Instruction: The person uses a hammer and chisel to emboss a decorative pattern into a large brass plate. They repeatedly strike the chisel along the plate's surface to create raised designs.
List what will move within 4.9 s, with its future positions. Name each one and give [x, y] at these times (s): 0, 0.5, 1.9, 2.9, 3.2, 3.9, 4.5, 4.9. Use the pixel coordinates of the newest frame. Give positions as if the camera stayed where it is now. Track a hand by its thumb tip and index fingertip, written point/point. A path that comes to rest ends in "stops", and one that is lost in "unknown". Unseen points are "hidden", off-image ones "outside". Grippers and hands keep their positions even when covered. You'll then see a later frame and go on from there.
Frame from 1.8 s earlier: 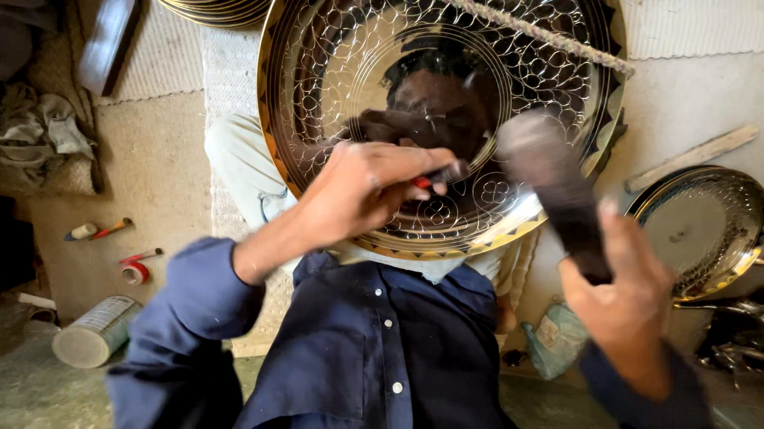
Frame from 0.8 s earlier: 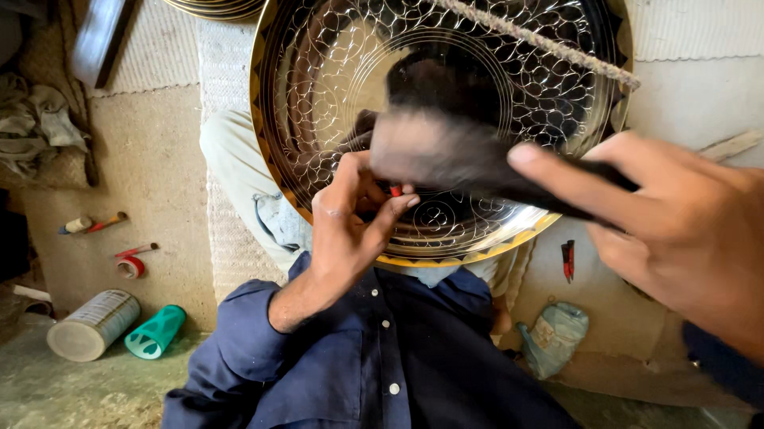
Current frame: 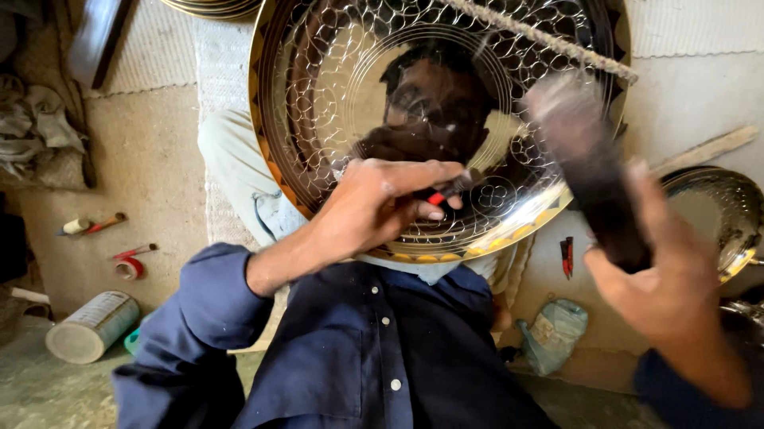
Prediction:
small metal chisel with red band: [448, 191] [466, 240] [452, 201] [418, 170] [446, 195] [473, 236] [467, 224] [435, 183]
dark wooden mallet stick: [587, 173] [542, 258] [545, 220] [539, 135] [543, 197] [629, 310] [587, 260] [585, 195]
left hand: [425, 204]/[463, 171] [426, 228]/[495, 227] [425, 210]/[471, 183] [418, 186]/[423, 149] [433, 198]/[473, 174] [436, 220]/[506, 236] [427, 218]/[497, 214] [412, 195]/[450, 154]
right hand: [589, 254]/[598, 177] [533, 290]/[584, 256] [551, 273]/[603, 218] [589, 215]/[563, 145] [579, 248]/[598, 181] [551, 294]/[637, 294] [538, 291]/[600, 264] [569, 255]/[584, 199]

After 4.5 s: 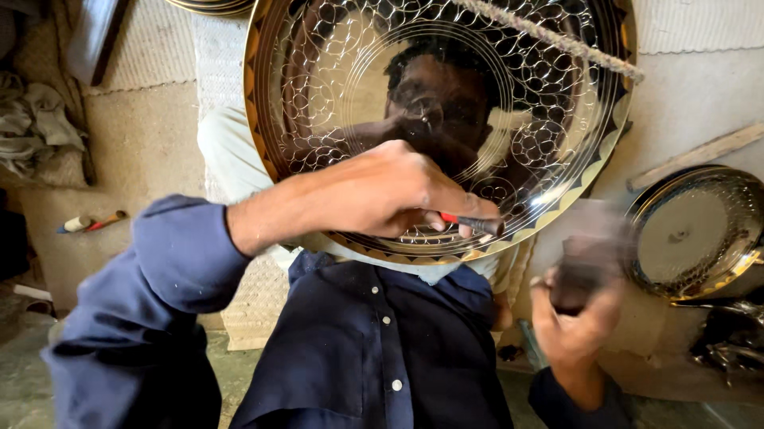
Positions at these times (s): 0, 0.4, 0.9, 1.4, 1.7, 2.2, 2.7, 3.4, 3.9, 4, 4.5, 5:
small metal chisel with red band: [466, 220] [433, 179] [415, 160] [461, 202] [471, 226] [460, 202] [452, 194] [315, 206] [334, 275] [329, 271] [479, 138] [503, 164]
dark wooden mallet stick: [586, 256] [583, 190] [703, 231] [564, 220] [633, 293] [554, 261] [547, 215] [656, 260] [601, 257] [600, 254] [627, 238] [691, 248]
left hand: [425, 215]/[495, 209] [410, 191]/[447, 149] [413, 181]/[418, 140] [431, 199]/[488, 187] [434, 208]/[507, 224] [415, 194]/[497, 184] [411, 193]/[475, 173] [344, 218]/[338, 200] [344, 268]/[342, 260] [347, 254]/[345, 244] [471, 158]/[504, 107] [484, 187]/[538, 139]
right hand: [537, 288]/[599, 261] [568, 251]/[582, 194] [625, 219]/[656, 205] [559, 265]/[599, 226] [551, 278]/[625, 272] [546, 280]/[596, 271] [568, 259]/[601, 223] [547, 220]/[624, 218] [521, 221]/[602, 209] [522, 221]/[601, 209] [530, 239]/[592, 214] [561, 256]/[638, 238]

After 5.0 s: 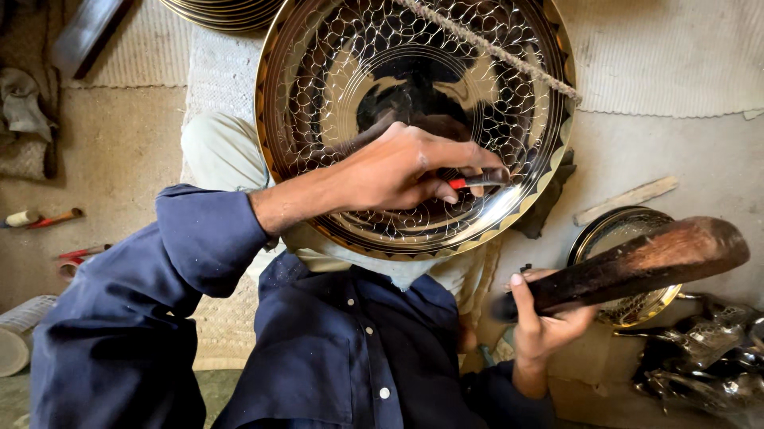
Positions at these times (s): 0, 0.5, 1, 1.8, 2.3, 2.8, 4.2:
small metal chisel with red band: [473, 181] [478, 191] [480, 200] [473, 234] [468, 230] [455, 196] [453, 197]
dark wooden mallet stick: [623, 271] [648, 310] [594, 241] [554, 279] [524, 259] [578, 229] [564, 214]
left hand: [456, 202]/[503, 161] [444, 191]/[504, 173] [443, 206]/[509, 186] [447, 229]/[507, 241] [442, 228]/[502, 230] [429, 204]/[473, 178] [429, 207]/[468, 176]
right hand: [518, 277]/[581, 262] [568, 281]/[673, 292] [535, 275]/[588, 242] [507, 281]/[559, 279] [510, 282]/[566, 271] [543, 265]/[582, 231] [563, 254]/[601, 225]

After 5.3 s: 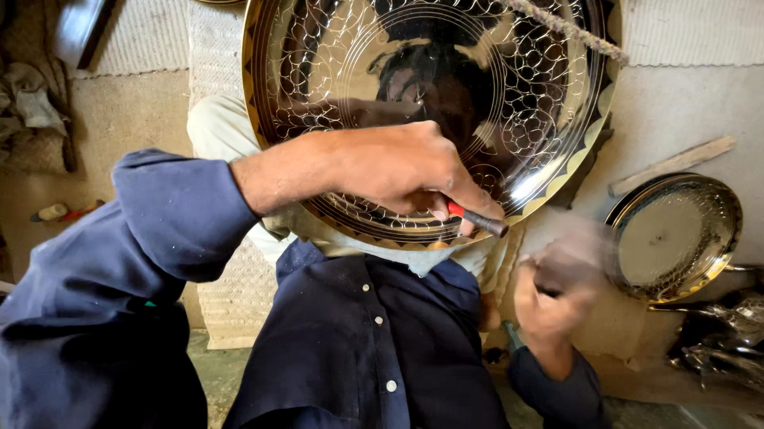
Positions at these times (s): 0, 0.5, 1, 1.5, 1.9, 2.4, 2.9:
small metal chisel with red band: [473, 217] [459, 161] [456, 172] [469, 211] [467, 209] [454, 186] [418, 164]
dark wooden mallet stick: [566, 256] [564, 184] [555, 184] [581, 252] [540, 255] [663, 226] [515, 162]
left hand: [440, 214]/[509, 214] [434, 179]/[483, 135] [432, 181]/[478, 150] [423, 204]/[503, 200] [431, 208]/[498, 206] [423, 194]/[474, 163] [410, 178]/[427, 129]
right hand: [530, 259]/[596, 248] [561, 233]/[614, 182] [574, 239]/[618, 201] [534, 271]/[593, 252] [522, 267]/[576, 256] [568, 249]/[595, 230] [585, 213]/[582, 137]

